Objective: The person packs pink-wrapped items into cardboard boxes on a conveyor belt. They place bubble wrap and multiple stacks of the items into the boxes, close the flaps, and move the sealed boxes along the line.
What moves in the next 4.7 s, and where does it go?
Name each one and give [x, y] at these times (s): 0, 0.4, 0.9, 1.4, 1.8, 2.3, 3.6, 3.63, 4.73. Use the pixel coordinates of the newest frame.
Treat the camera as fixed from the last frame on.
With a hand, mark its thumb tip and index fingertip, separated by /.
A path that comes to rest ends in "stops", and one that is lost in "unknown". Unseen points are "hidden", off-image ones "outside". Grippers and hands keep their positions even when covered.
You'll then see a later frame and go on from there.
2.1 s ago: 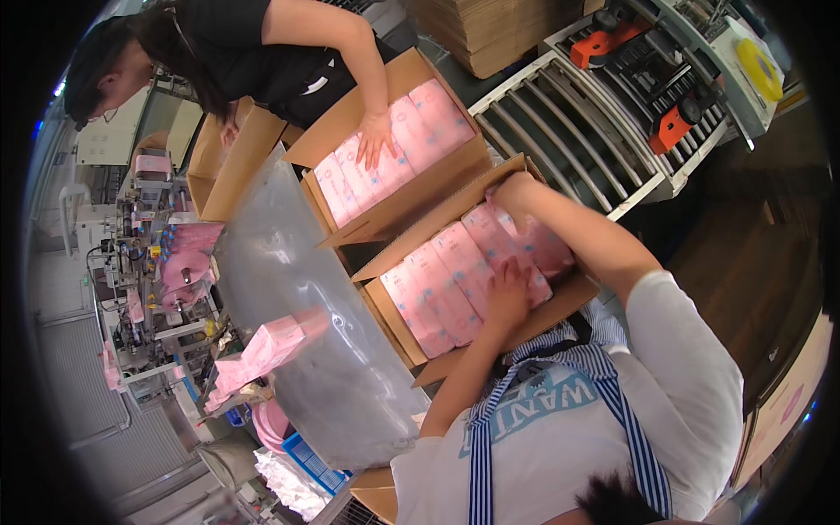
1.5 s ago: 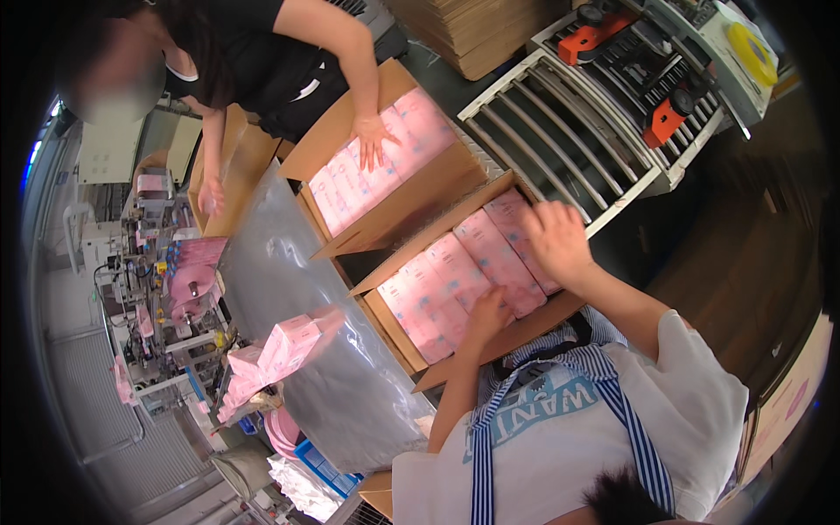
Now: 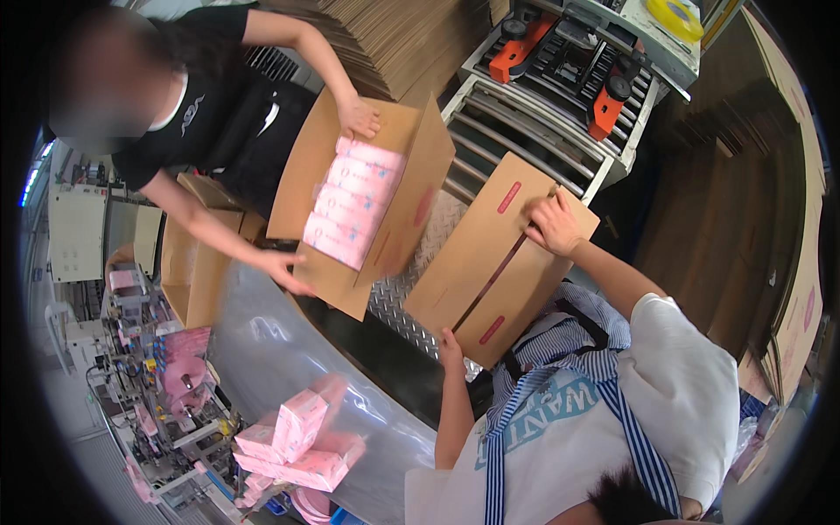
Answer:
cardboard box: [501, 260] [517, 163] [555, 80] [574, 58] [606, 64] [606, 64] hidden hidden hidden
cardboard box: [803, 289] [803, 289] [803, 289] [803, 289] [803, 289] [807, 321] [646, 327] [629, 324] [503, 333]
left hand: [449, 326]/[444, 327] [470, 250]/[460, 254] [500, 137]/[482, 144] [528, 265]/[520, 263] [470, 337]/[474, 339] [516, 287]/[513, 281] [459, 369]/[450, 373] [457, 372]/[447, 376] [387, 383]/[371, 379]
right hand: [529, 231]/[527, 210] [519, 101]/[526, 86] [555, 103]/[558, 82] [575, 108]/[573, 94] [692, 209]/[703, 188] [774, 297]/[792, 289] [777, 304]/[783, 278] [764, 291]/[774, 265] [613, 231]/[613, 218]

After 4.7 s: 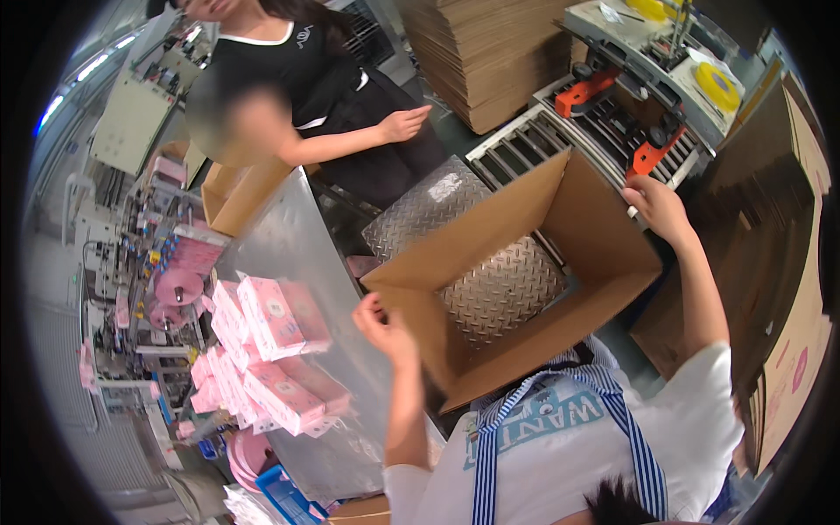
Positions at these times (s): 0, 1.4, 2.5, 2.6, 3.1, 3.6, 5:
cardboard box: [512, 282] [544, 257] [493, 303] [503, 300] [474, 295] stops
row of five pink packs: hidden hidden [277, 390] [277, 390] [306, 381] [367, 455] [347, 412]
left hand: [393, 306]/[381, 295] [437, 310]/[438, 301] [398, 354]/[392, 344] [338, 362]/[334, 354] [274, 399]/[271, 400] [370, 497]/[372, 495] [350, 490]/[364, 477]
right hand: [618, 206]/[620, 202] [620, 186]/[622, 194] [559, 242]/[560, 235] [556, 239]/[558, 224] [379, 346]/[370, 336] [310, 418]/[290, 407] [328, 357]/[335, 347]

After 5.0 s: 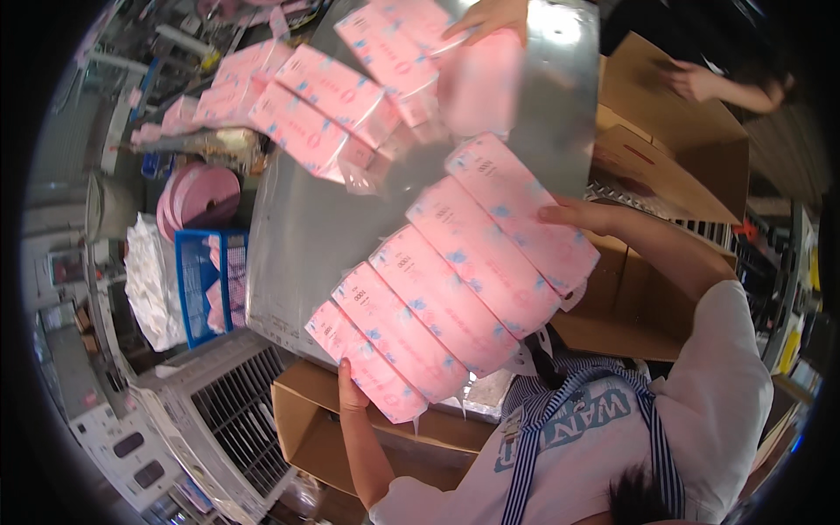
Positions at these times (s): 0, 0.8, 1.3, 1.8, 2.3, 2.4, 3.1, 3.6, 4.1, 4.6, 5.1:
row of five pink packs: [453, 282] [642, 287] [628, 272] [618, 276] [626, 274] stops
small clear plastic wrap: hidden hidden hidden hidden hidden hidden [428, 424] [471, 417] [626, 301] [657, 266] hidden
left hand: [343, 360]/[357, 343] [577, 235]/[581, 245] [599, 288]/[593, 256] [606, 301]/[595, 284] [403, 428]/[388, 426] [431, 413]/[404, 413] [432, 413]/[421, 410] [459, 417]/[446, 394] [624, 279]/[624, 274] [392, 420]/[383, 424] [413, 420]/[418, 428]
right hand: [540, 221]/[521, 202] [716, 273]/[707, 274] [651, 288]/[665, 269] [631, 310]/[639, 282] [626, 289]/[623, 279] [636, 298]/[635, 291] [625, 290]/[621, 282] [608, 309]/[598, 290] [662, 288]/[670, 264] [644, 275]/[647, 263] [646, 303]/[649, 287]

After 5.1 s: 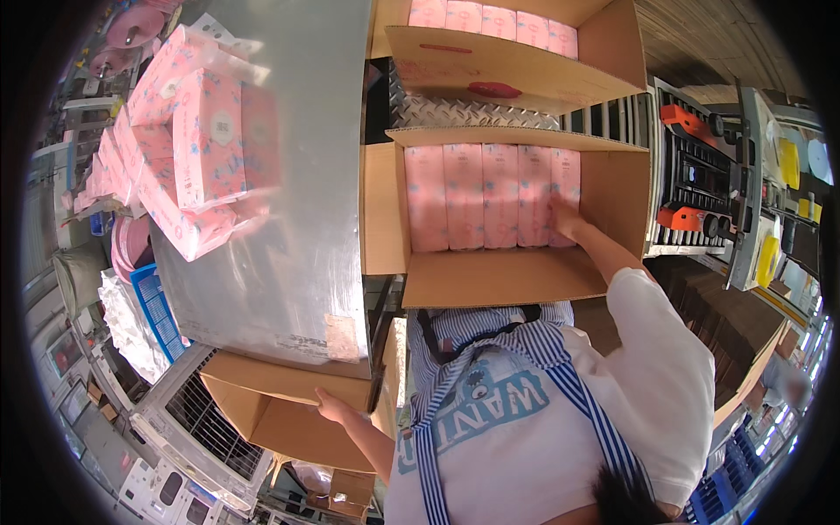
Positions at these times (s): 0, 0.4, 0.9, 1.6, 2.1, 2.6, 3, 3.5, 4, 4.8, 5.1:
pair of pink packs: [194, 164] [194, 164] [194, 164] [232, 219] [245, 208] [431, 168] [450, 200] [431, 203] stops
row of three pink packs: hidden hidden hidden hidden hidden [123, 158] [123, 158] [123, 158] [135, 160] [140, 170] [151, 229]
left hand: [316, 385]/[330, 391] [323, 389]/[326, 394] [203, 242]/[178, 245] [237, 264]/[226, 257] [262, 242]/[237, 227] [406, 264]/[374, 207] [428, 239]/[418, 195] [212, 176]/[199, 169] [188, 124]/[176, 127] [186, 151]/[187, 147] [229, 242]/[227, 234]
right hand: [550, 220]/[551, 202] [492, 219]/[490, 207] [451, 200]/[443, 183] [220, 186]/[202, 149] [278, 193]/[275, 154] [499, 229]/[499, 172] [481, 211]/[487, 190] [475, 172]/[483, 139] [274, 145]/[257, 109] [250, 131]/[230, 90] [262, 179]/[247, 125]

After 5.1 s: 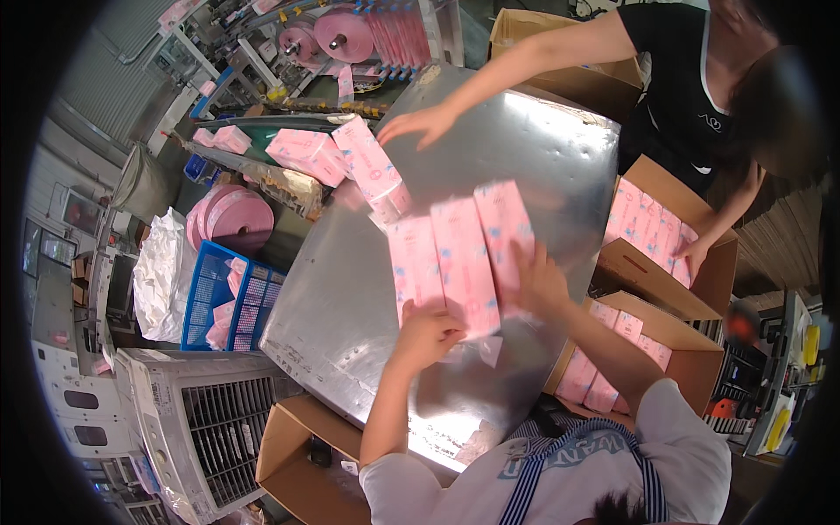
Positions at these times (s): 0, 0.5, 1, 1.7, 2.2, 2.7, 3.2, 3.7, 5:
cardboard box: [630, 361] [630, 361] [630, 361] [630, 361] [630, 361] [659, 372] [655, 381] [659, 378] [660, 390]
row of three pink packs: [462, 266] [494, 307] [648, 342] [707, 393] [708, 388] [732, 420] [732, 420] [732, 420] hidden
left hand: [453, 319]/[453, 311] [410, 296]/[424, 289] [511, 343]/[516, 327] [619, 370]/[612, 357] [643, 360]/[653, 337] [613, 383]/[608, 373] [627, 356]/[623, 336] [609, 371]/[604, 337] [583, 350]/[564, 341]
right hand: [509, 287]/[521, 237] [560, 250]/[533, 252] [664, 353]/[652, 338] [663, 380]/[668, 372] [668, 355]/[670, 342] [691, 401]/[689, 395] [662, 414]/[667, 407] [668, 397]/[671, 388] [686, 390]/[684, 397]

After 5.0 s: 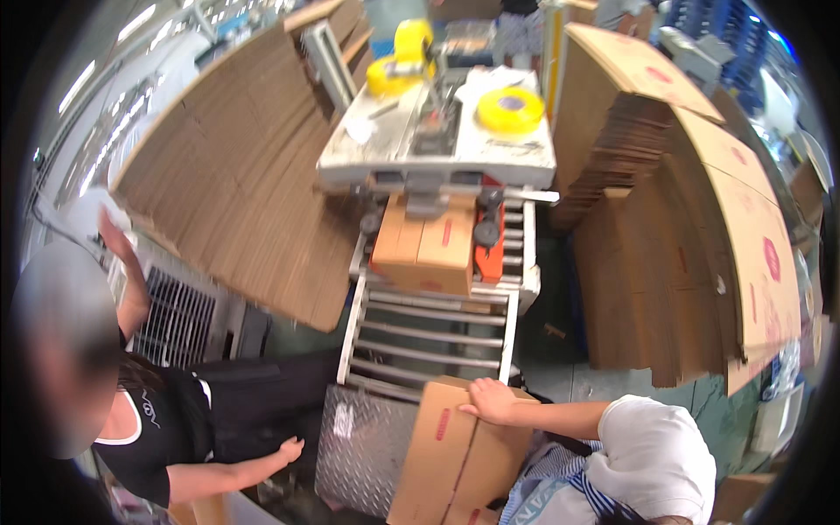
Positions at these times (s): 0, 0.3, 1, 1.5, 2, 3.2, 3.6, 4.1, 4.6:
cardboard box: [459, 459] [436, 418] [432, 253] [449, 223] [460, 229] hidden hidden hidden hidden
cardboard box: [748, 236] [748, 236] [748, 236] [748, 236] [748, 236] [799, 282] [670, 446] [464, 514] [437, 506]
left hand: [432, 515]/[429, 522] [440, 517]/[448, 523] [395, 364]/[382, 384] [415, 298]/[391, 307] [483, 451]/[486, 454] [510, 472]/[506, 465] [496, 524]/outside outside outside
right hand: [462, 405]/[476, 387] [411, 383]/[417, 365] [424, 265]/[415, 246] [452, 298]/[445, 273] [615, 361]/[614, 349] unknown

